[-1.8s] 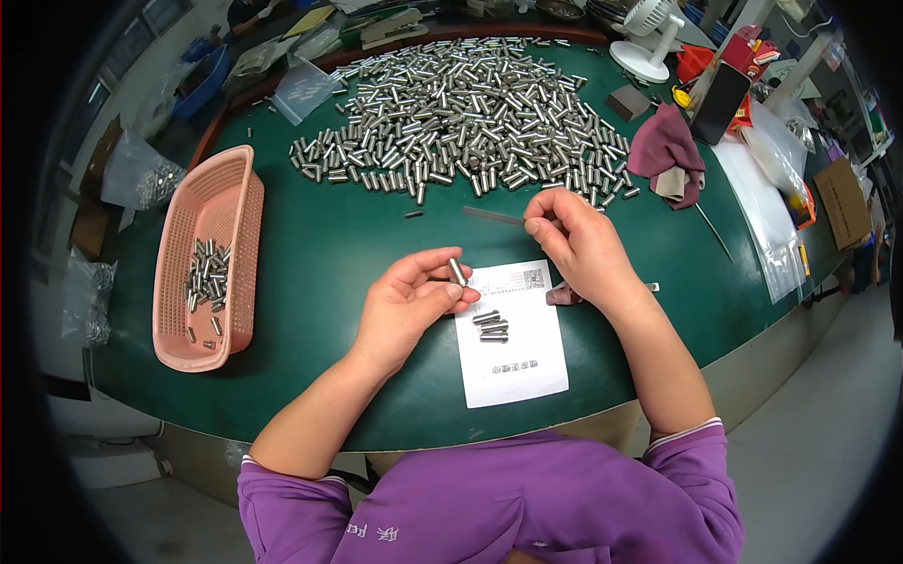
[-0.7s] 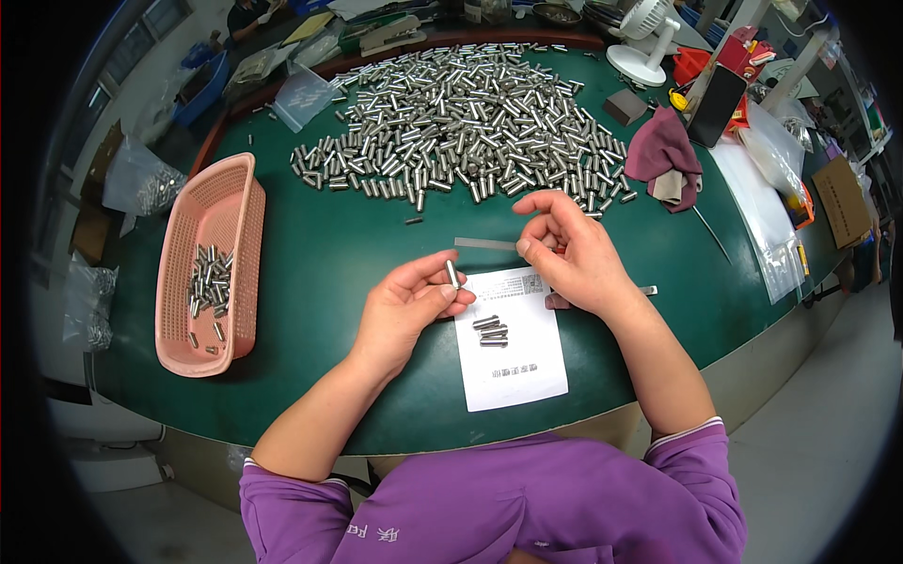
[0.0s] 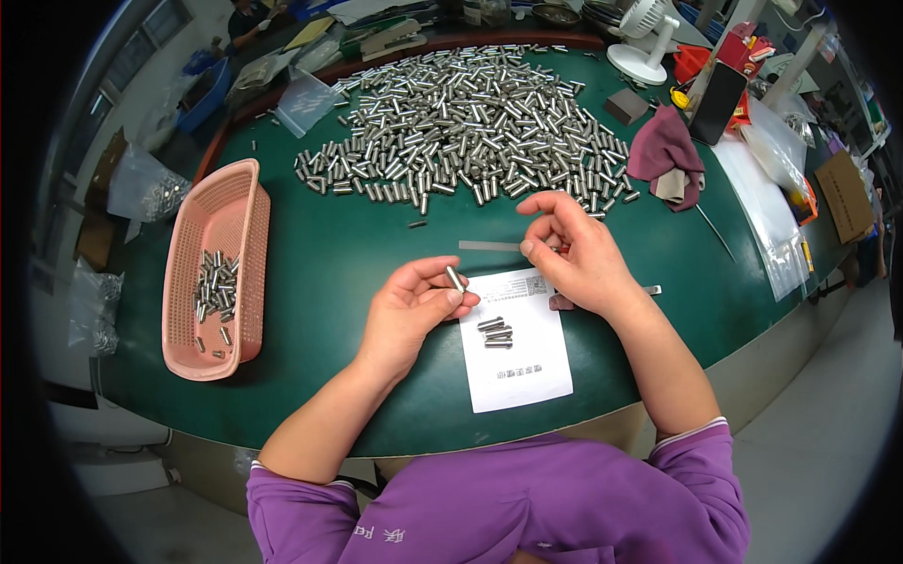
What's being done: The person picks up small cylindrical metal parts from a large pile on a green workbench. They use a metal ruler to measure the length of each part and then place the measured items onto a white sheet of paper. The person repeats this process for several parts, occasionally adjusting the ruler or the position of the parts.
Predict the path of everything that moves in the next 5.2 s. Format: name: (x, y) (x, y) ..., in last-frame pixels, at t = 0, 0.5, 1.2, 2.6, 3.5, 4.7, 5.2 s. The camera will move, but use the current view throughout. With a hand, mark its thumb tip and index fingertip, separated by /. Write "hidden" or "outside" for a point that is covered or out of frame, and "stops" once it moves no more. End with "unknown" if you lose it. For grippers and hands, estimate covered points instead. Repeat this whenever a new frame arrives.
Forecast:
flat grey metal ruler strip: (492, 245) (492, 247) (492, 247) (457, 295) (476, 283) (451, 295) (506, 266)
small steel cylindrical pin: (454, 279) (454, 286) (453, 292) (476, 285) (471, 282) (473, 284) (465, 283)
left hand: (457, 291)/(454, 262) (459, 296)/(451, 271) (458, 300)/(442, 281) (466, 299)/(466, 260) (464, 296)/(465, 254) (464, 297)/(466, 260) (457, 295)/(460, 255)
right hand: (529, 247)/(528, 211) (529, 248)/(529, 212) (527, 250)/(527, 212) (504, 282)/(497, 244) (518, 272)/(513, 234) (498, 283)/(496, 244) (540, 261)/(532, 223)

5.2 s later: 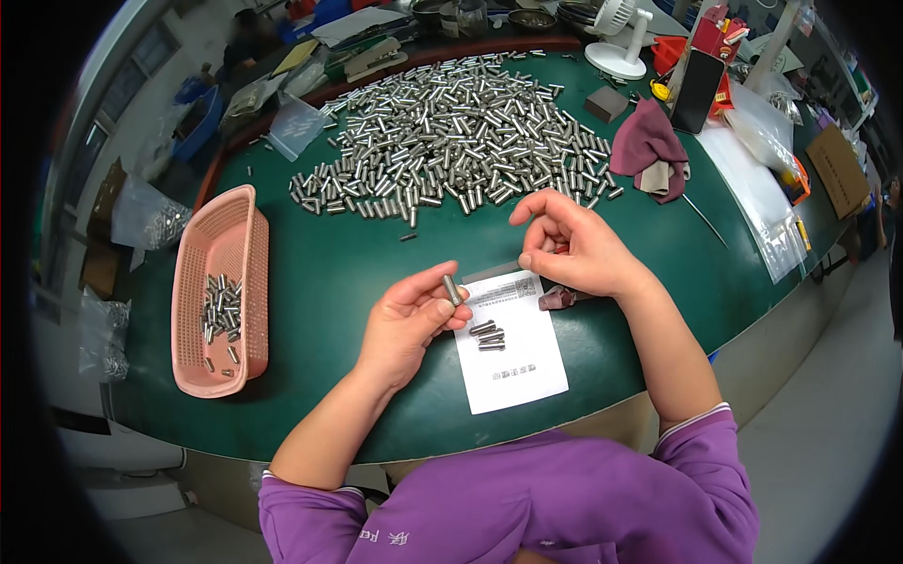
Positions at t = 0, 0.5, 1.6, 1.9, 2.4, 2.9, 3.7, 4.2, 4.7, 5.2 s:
flat grey metal ruler strip: (494, 271) (454, 298) (491, 274) (487, 276) (482, 275) (474, 276) stops
small steel cylindrical pin: (451, 289) (460, 289) (469, 309) (477, 311) (482, 312) (480, 324) (480, 324) (480, 324) (482, 328) (472, 309)
left hand: (450, 302)/(451, 264) (458, 302)/(461, 268) (463, 317)/(464, 292) (476, 319)/(474, 309) (471, 320)/(476, 312) (458, 319)/(474, 279) (459, 327)/(481, 287) (462, 334)/(482, 289) (466, 336)/(482, 289) (461, 321)/(462, 295)
right hand: (527, 263)/(516, 227) (498, 285)/(488, 247) (526, 260)/(519, 242) (522, 265)/(514, 259) (520, 266)/(509, 260) (524, 284)/(510, 289) (520, 303)/(509, 310) (518, 311)/(507, 314) (513, 327)/(501, 318) (504, 313)/(493, 299)

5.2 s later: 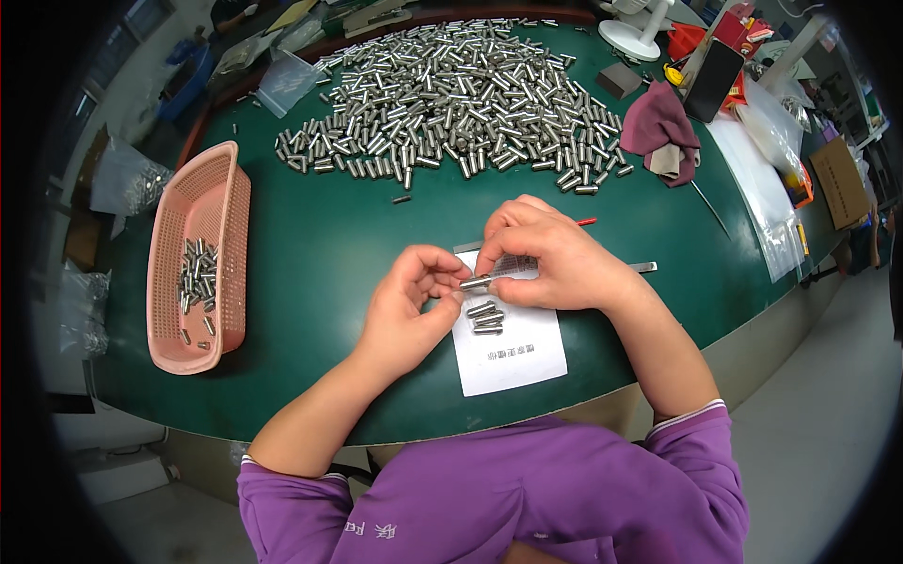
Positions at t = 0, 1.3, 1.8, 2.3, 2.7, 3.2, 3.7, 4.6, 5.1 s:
flat grey metal ruler strip: (470, 247) (487, 245) (488, 261) (481, 277) (495, 263) (458, 290) (493, 243) (450, 275) (487, 263)
small steel cylindrical pin: (476, 282) (463, 267) stops
left hand: (455, 294)/(457, 266) (456, 270)/(458, 254) (460, 279)/(459, 249) (462, 283)/(460, 248) (458, 278)/(456, 245) (463, 281)/(462, 248) (453, 280)/(456, 238) (459, 283)/(464, 244) (457, 284)/(464, 244)
right hand: (502, 287)/(491, 271) (517, 243)/(519, 229) (518, 252)/(516, 242) (504, 270)/(502, 242) (524, 262)/(521, 235) (501, 273)/(500, 247) (526, 242)/(530, 215) (493, 265)/(494, 238) (516, 256)/(516, 228)

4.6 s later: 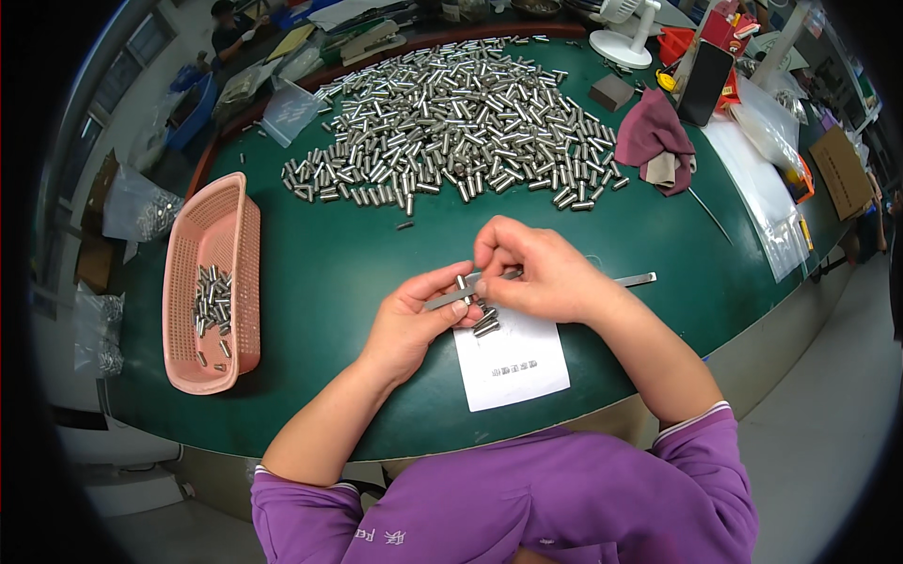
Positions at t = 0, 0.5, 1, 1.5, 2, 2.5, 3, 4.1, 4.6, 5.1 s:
flat grey metal ruler strip: (451, 298) (487, 284) (485, 285) (477, 286) (477, 285) (496, 262) (465, 284) (499, 251) (479, 264) (479, 264)
small steel cylindrical pin: (463, 288) (458, 291) (462, 291) (463, 289) (463, 287) (463, 287) (468, 297) (455, 288) (462, 289) (468, 306)
left hand: (462, 304)/(466, 266) (460, 305)/(465, 266) (464, 306)/(465, 267) (462, 302)/(466, 266) (465, 302)/(467, 264) (463, 299)/(466, 264) (469, 306)/(470, 271) (457, 299)/(458, 259) (464, 297)/(456, 287) (448, 312)/(461, 303)
right hand: (493, 285)/(493, 260) (514, 275)/(514, 249) (510, 279)/(511, 253) (508, 277)/(510, 251) (509, 277)/(510, 250) (524, 259)/(529, 234) (497, 276)/(501, 249) (525, 250)/(526, 227) (519, 279)/(510, 278) (512, 306)/(509, 304)

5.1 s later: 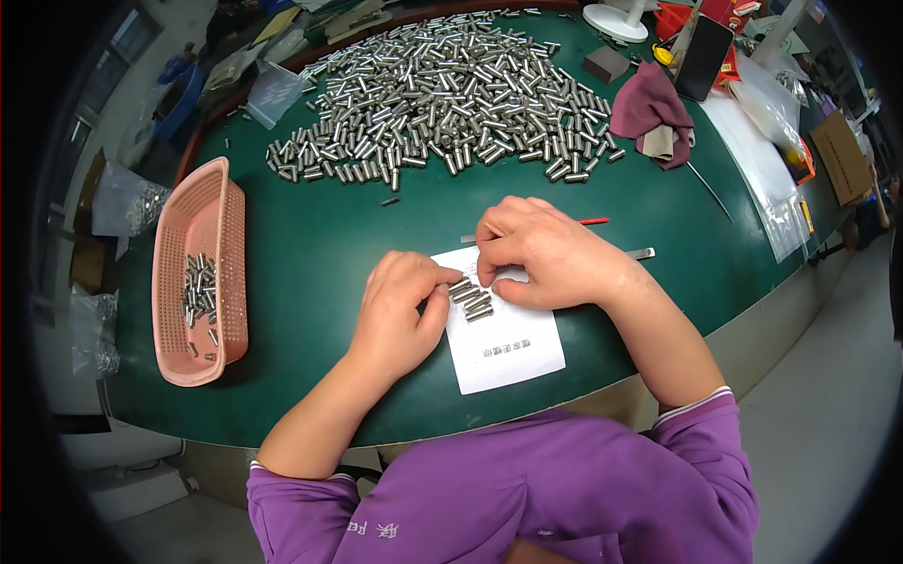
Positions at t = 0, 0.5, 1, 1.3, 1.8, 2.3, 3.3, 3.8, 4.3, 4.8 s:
flat grey metal ruler strip: (470, 238) (470, 238) (470, 238) (470, 238) (470, 238) (470, 238) (485, 229) (453, 255) stops
small steel cylindrical pin: (459, 283) (462, 293) (462, 293) (462, 293) (468, 292) (464, 285) (436, 264) stops
left hand: (438, 290)/(451, 280) (433, 303)/(457, 287) (439, 302)/(456, 287) (442, 301)/(455, 289) (444, 302)/(456, 292) (446, 295)/(451, 275) (431, 266)/(441, 244) (440, 270)/(444, 248) stops
right hand: (505, 283)/(501, 281) (507, 293)/(507, 290) (507, 299)/(506, 294) (503, 288)/(500, 283) (497, 286)/(490, 277) (492, 286)/(482, 275) (516, 221)/(520, 214) (480, 255)/(473, 220) (486, 249)/(483, 210) (483, 256)/(479, 214)

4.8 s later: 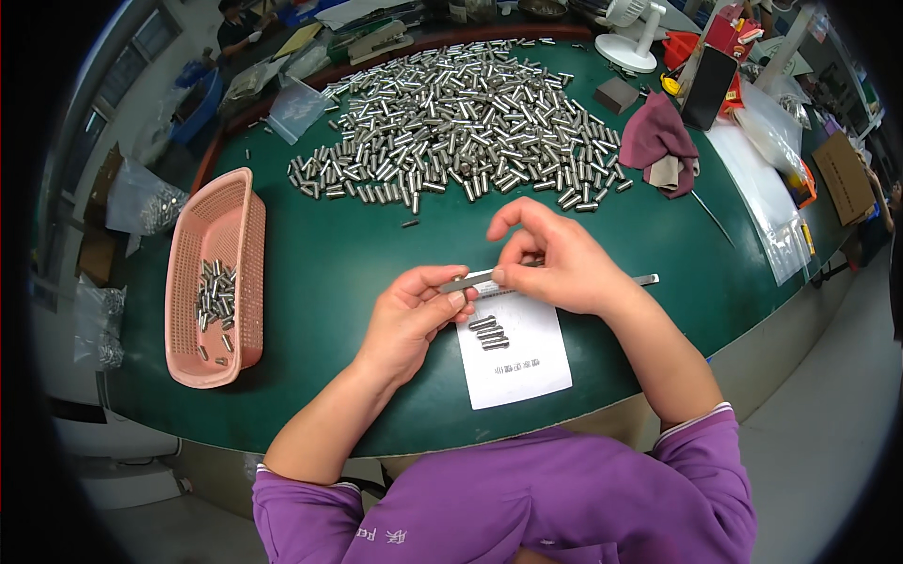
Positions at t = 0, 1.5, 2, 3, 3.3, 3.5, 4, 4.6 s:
flat grey metal ruler strip: (470, 282) (450, 302) (462, 292) (490, 256) stops
small steel cylindrical pin: (460, 283) (465, 289) (466, 288) (480, 314) (478, 328) stops
left hand: (458, 296)/(464, 272) (463, 299)/(467, 272) (462, 301)/(471, 275) (466, 315)/(483, 293) (455, 319)/(484, 274) (453, 325)/(485, 275) (459, 332)/(489, 281) (464, 338)/(495, 288)
right hand: (498, 279)/(496, 240) (489, 294)/(483, 254) (494, 285)/(492, 248) (535, 254)/(520, 250) (530, 293)/(513, 302) (526, 298)/(511, 305) stops

